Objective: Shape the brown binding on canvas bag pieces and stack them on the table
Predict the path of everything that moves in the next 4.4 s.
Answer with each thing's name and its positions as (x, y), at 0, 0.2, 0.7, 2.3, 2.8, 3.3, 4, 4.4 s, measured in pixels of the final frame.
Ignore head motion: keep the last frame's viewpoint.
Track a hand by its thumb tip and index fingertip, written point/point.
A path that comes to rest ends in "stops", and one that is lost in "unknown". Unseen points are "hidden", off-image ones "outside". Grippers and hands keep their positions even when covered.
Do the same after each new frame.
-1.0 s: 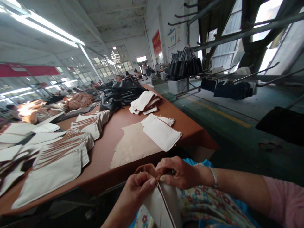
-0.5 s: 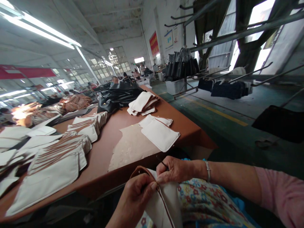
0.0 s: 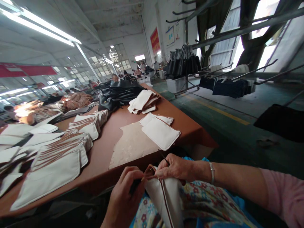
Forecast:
cream canvas pouch with brown binding: (161, 133) (161, 133) (161, 133) (161, 133) (158, 132) (157, 132) (153, 178) (156, 196)
thin dark awl tool: (164, 158) (164, 159) (163, 161) hidden (160, 119) (156, 122) (154, 151) (155, 161)
left hand: (144, 182)/(144, 180) (147, 183)/(150, 180) (149, 185)/(153, 186) unknown

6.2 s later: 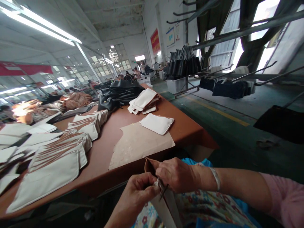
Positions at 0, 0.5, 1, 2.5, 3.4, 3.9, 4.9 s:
cream canvas pouch with brown binding: (164, 203) (162, 202) (161, 202) (162, 214) (164, 209) (164, 207) (166, 207)
thin dark awl tool: (164, 191) (172, 191) (167, 152) (189, 212) (174, 200) (167, 194) (163, 189)
left hand: (162, 186)/(159, 192) (161, 188)/(159, 193) (163, 194)/(162, 200) (159, 202)/(157, 203) (162, 198)/(159, 200) (158, 194)/(159, 199) (160, 193)/(160, 201)
right hand: (161, 183)/(162, 184) (167, 186)/(163, 185) (164, 165)/(163, 167) (171, 195)/(184, 227) (171, 189)/(182, 202) (181, 205)/(181, 207) (171, 200)/(176, 198)

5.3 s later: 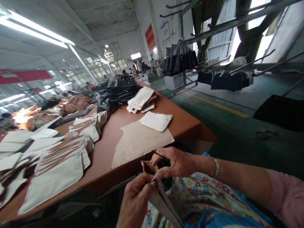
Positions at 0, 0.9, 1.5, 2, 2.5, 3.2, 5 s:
cream canvas pouch with brown binding: (162, 199) (165, 199) (167, 202) (167, 203) (170, 199) (168, 199) (148, 177)
thin dark awl tool: (161, 156) (161, 155) (163, 157) (165, 157) (168, 157) (164, 162) (168, 137)
left hand: (155, 182)/(157, 190) (154, 182)/(159, 185) (160, 182)/(161, 191) (162, 186)/(160, 194) stops
right hand: (160, 181)/(156, 168) (158, 178)/(157, 177) (159, 181)/(156, 179) (167, 187)/(165, 188) (166, 168)/(168, 177) (164, 181)/(164, 183) (161, 157)/(155, 153)

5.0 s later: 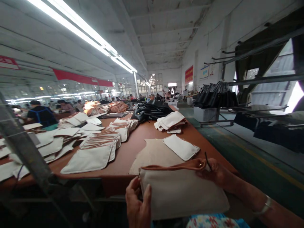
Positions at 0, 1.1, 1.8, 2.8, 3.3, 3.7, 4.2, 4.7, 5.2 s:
cream canvas pouch with brown binding: (181, 191) (174, 210) (182, 200) (186, 196) (189, 200) (191, 204) (191, 211) (192, 217) (194, 224)
thin dark awl tool: (208, 162) (181, 184) (185, 179) (189, 164) (192, 167) (191, 171) (192, 172) (195, 173) (202, 179)
right hand: (198, 178)/(189, 173) (173, 190)/(173, 191) (182, 183)/(180, 181) (188, 177)/(186, 179) (190, 181)/(189, 181) (188, 185)/(189, 184) (189, 189)/(187, 187) (190, 191)/(187, 190) (198, 203)/(193, 205)

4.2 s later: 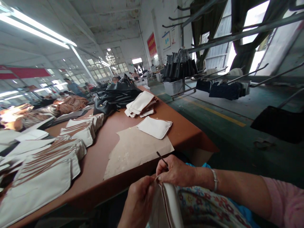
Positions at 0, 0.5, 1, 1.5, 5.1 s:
cream canvas pouch with brown binding: (165, 206) (165, 215) outside (165, 227) hidden
cream canvas pouch with brown binding: (155, 127) (155, 127) (155, 127) (155, 127) (140, 133)
thin dark awl tool: (162, 160) (164, 161) (170, 167) (179, 175) (140, 99)
left hand: (156, 182)/(159, 190) (159, 186)/(157, 197) (157, 197)/(157, 205) (159, 199)/(156, 210) (142, 146)/(125, 138)
right hand: (161, 181)/(159, 179) (161, 185)/(158, 185) (168, 202)/(163, 205) (169, 191)/(163, 193) (133, 113)/(138, 113)

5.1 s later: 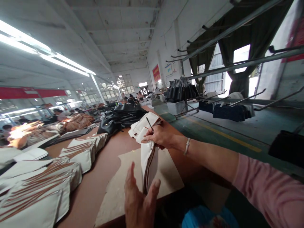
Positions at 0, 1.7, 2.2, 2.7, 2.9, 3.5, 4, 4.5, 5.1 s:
cream canvas pouch with brown binding: (147, 161) outside outside outside outside outside outside outside outside
cream canvas pouch with brown binding: (153, 166) (156, 174) (160, 172) stops
thin dark awl tool: (150, 125) (161, 154) (151, 208) (156, 225) (162, 221) outside (165, 208) (166, 205) (167, 210)
left hand: (150, 181)/(132, 168) outside unknown
right hand: (142, 140)/(147, 139) (159, 165)/(159, 161) outside/(146, 226) outside outside outside outside outside outside

